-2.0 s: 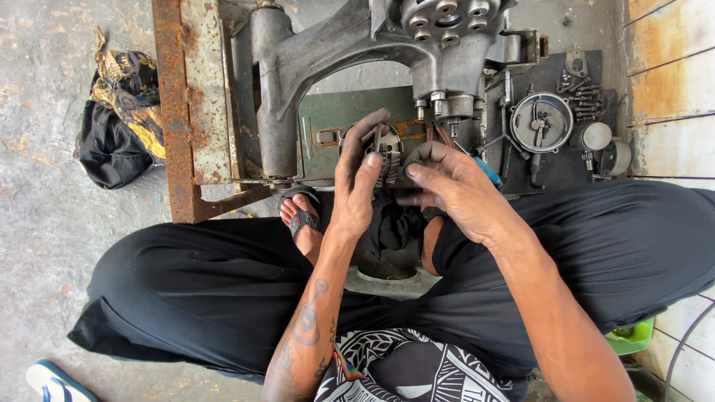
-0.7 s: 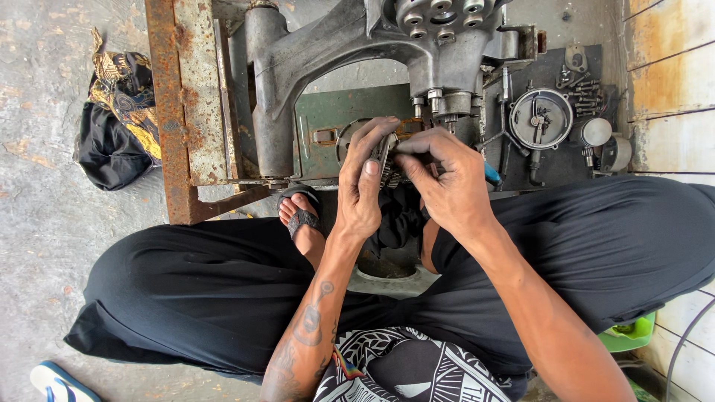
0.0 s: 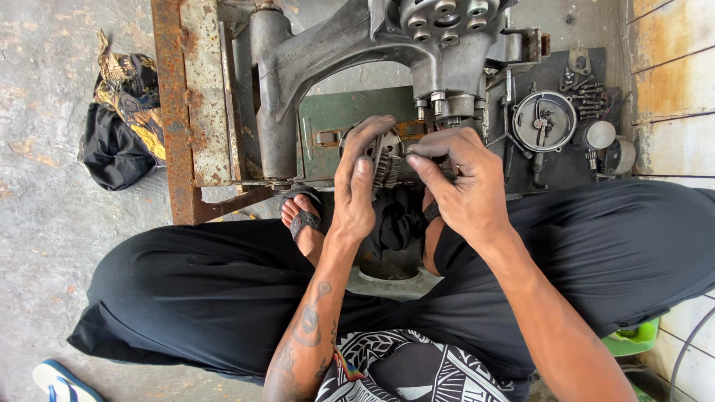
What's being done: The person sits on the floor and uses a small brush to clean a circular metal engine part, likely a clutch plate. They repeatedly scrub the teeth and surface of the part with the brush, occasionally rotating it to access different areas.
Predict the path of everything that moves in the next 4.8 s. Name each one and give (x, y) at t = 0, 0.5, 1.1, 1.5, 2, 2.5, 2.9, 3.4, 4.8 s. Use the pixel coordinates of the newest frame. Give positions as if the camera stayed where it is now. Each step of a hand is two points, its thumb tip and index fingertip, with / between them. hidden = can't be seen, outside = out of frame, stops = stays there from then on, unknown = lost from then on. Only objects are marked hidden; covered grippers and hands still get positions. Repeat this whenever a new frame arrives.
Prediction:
small dark brush: (406, 156) (399, 153) (403, 150) (411, 142) (394, 184) (393, 181) (398, 157) (399, 160) (414, 161)
left hand: (361, 162)/(389, 124) (380, 171)/(402, 127) (379, 171)/(404, 130) (364, 162)/(387, 119) (351, 157)/(375, 101) (363, 170)/(374, 112) (388, 189)/(395, 122) (388, 186)/(397, 126) (363, 172)/(377, 115)
right hand: (413, 155)/(412, 149) (403, 153)/(406, 145) (407, 152)/(409, 145) (418, 146)/(416, 143) (399, 183)/(397, 179) (396, 179)/(392, 172) (403, 160)/(405, 150) (405, 160)/(404, 156) (416, 164)/(414, 159)

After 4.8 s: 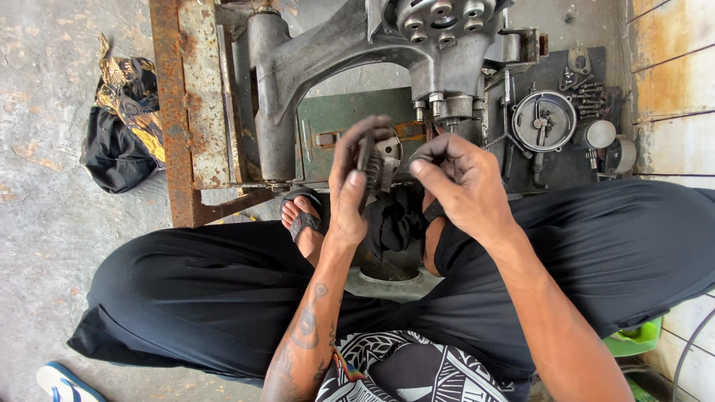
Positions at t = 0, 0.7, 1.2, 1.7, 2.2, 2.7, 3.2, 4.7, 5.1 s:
small dark brush: (412, 163) (403, 178) (397, 156) (394, 163) (396, 163) (396, 157) (406, 158) stops
left hand: (360, 175)/(375, 118) (338, 169)/(362, 107) (365, 166)/(388, 125) (379, 172)/(392, 132) (385, 173)/(397, 133) (373, 177)/(396, 133) (362, 170)/(387, 129) (336, 154)/(352, 121) (335, 153)/(354, 118)
right hand: (414, 167)/(412, 161) (395, 179)/(398, 174) (400, 159)/(400, 151) (397, 163)/(396, 158) (401, 161)/(399, 156) (402, 157)/(404, 151) (410, 163)/(408, 156) stops

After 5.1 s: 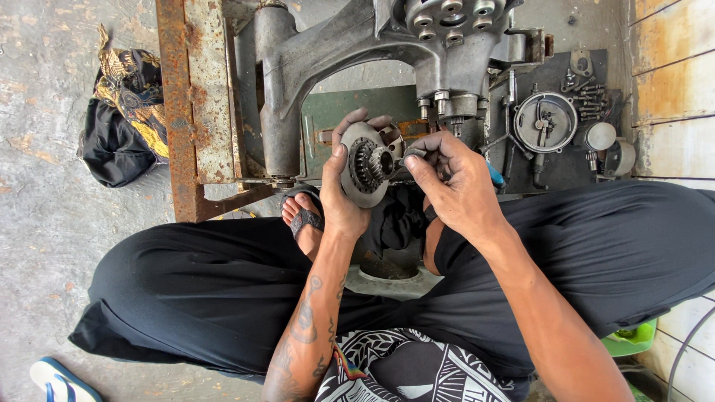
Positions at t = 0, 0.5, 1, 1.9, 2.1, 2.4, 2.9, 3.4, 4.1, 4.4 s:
round metal clutch plate with gear hub: (368, 164) (394, 168) (374, 164) (373, 158) (375, 157) (371, 159) (379, 150) (374, 151) stops
small dark brush: (410, 154) (409, 150) (427, 150) hidden hidden hidden hidden hidden hidden hidden
left hand: (341, 149)/(360, 114) (397, 185)/(406, 124) (367, 159)/(380, 112) (358, 145)/(351, 119) (359, 147)/(352, 120) (357, 152)/(351, 122) (336, 159)/(334, 144) (339, 162)/(337, 149) (342, 161)/(337, 146) (344, 154)/(339, 147)
right hand: (414, 158)/(411, 153) (410, 154)/(413, 150) (438, 151)/(432, 141) (388, 161)/(402, 159) (386, 170)/(401, 143) (378, 179)/(390, 153) (383, 173)/(392, 145) (378, 173)/(384, 144) (376, 173)/(381, 145) (373, 170)/(377, 144)

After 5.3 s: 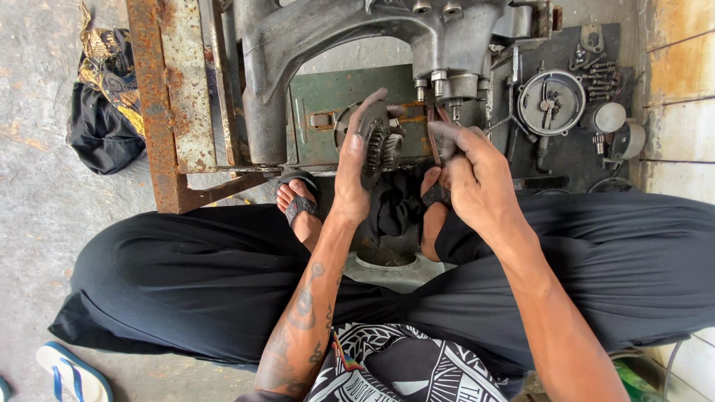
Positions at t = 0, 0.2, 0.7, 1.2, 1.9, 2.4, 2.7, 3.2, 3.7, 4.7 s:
round metal clutch plate with gear hub: (378, 146) (376, 147) (379, 147) (365, 143) (370, 141) (367, 151) (378, 145) (364, 148) (357, 148) (380, 152)
small dark brush: hidden hidden hidden (432, 144) (412, 150) (389, 170) (402, 163) (391, 162) (390, 163) (401, 161)
left hand: (352, 136)/(378, 91) (341, 131)/(386, 87) (351, 132)/(380, 94) (335, 128)/(361, 91) (367, 134)/(367, 96) (363, 147)/(372, 100) (381, 160)/(383, 99) (355, 138)/(374, 93) (348, 137)/(364, 92) (382, 163)/(384, 101)
right hand: (460, 159)/(429, 125) (461, 153)/(471, 89) (441, 163)/(435, 172) (428, 144)/(420, 145) (417, 148)/(409, 142) (391, 171)/(386, 172) (401, 166)/(397, 172) (402, 155)/(388, 152) (398, 164)/(387, 162) (401, 163)/(396, 168)

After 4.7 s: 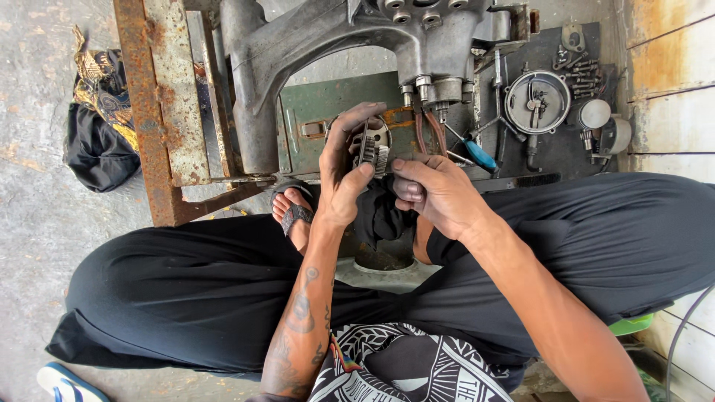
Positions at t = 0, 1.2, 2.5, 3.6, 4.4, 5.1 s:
round metal clutch plate with gear hub: (370, 155) (376, 162) (330, 145) (380, 146) (334, 123) (311, 62)
small dark brush: (392, 164) (395, 158) (382, 170) (399, 150) (401, 110) (369, 71)
left hand: (372, 166)/(372, 107) (358, 136)/(378, 110) (312, 128)/(327, 96) (401, 155)/(375, 93) (316, 59)/(303, 59) outside
right hand: (392, 166)/(388, 171) (402, 154)/(392, 161) (395, 174)/(379, 173) (409, 150)/(400, 158) (413, 104)/(392, 107) (382, 72)/(369, 55)

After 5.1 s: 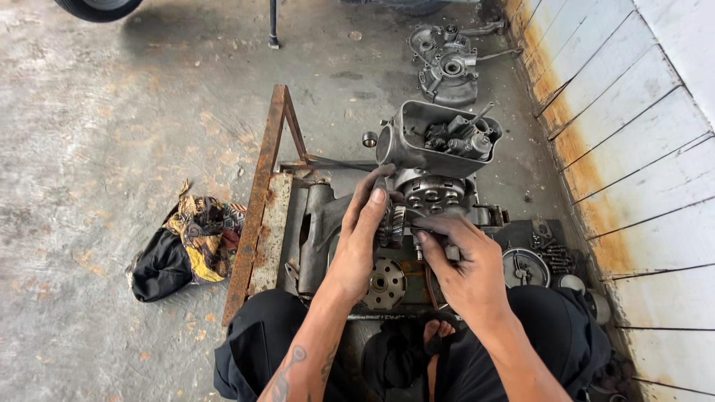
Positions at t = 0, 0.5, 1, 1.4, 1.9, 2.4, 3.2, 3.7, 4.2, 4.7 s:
round metal clutch plate with gear hub: (388, 220) (409, 223) (399, 245) (386, 238) (403, 243) (392, 261) (372, 256) (399, 268) (387, 260) (393, 262)
small dark brush: (413, 228) (422, 236) (417, 258) (430, 241) (431, 261) (419, 274) (432, 281) (418, 284) (434, 276) (426, 278)
left hand: (381, 191)/(390, 167) (411, 194)/(415, 166) (395, 220)/(399, 199) (389, 214)/(390, 189) (407, 231)/(408, 199) (390, 250)/(390, 216) (369, 242)/(368, 212) (398, 251)/(401, 224) (387, 248)/(389, 215) (392, 249)/(395, 216)
right hand: (420, 229)/(414, 221) (420, 240)/(415, 233) (411, 263)/(406, 261) (436, 246)/(427, 248) (435, 263)/(426, 257) (424, 277)/(414, 266) (435, 283)/(423, 280) (416, 285)/(408, 283) (440, 275)/(426, 273) (429, 279)/(420, 276)

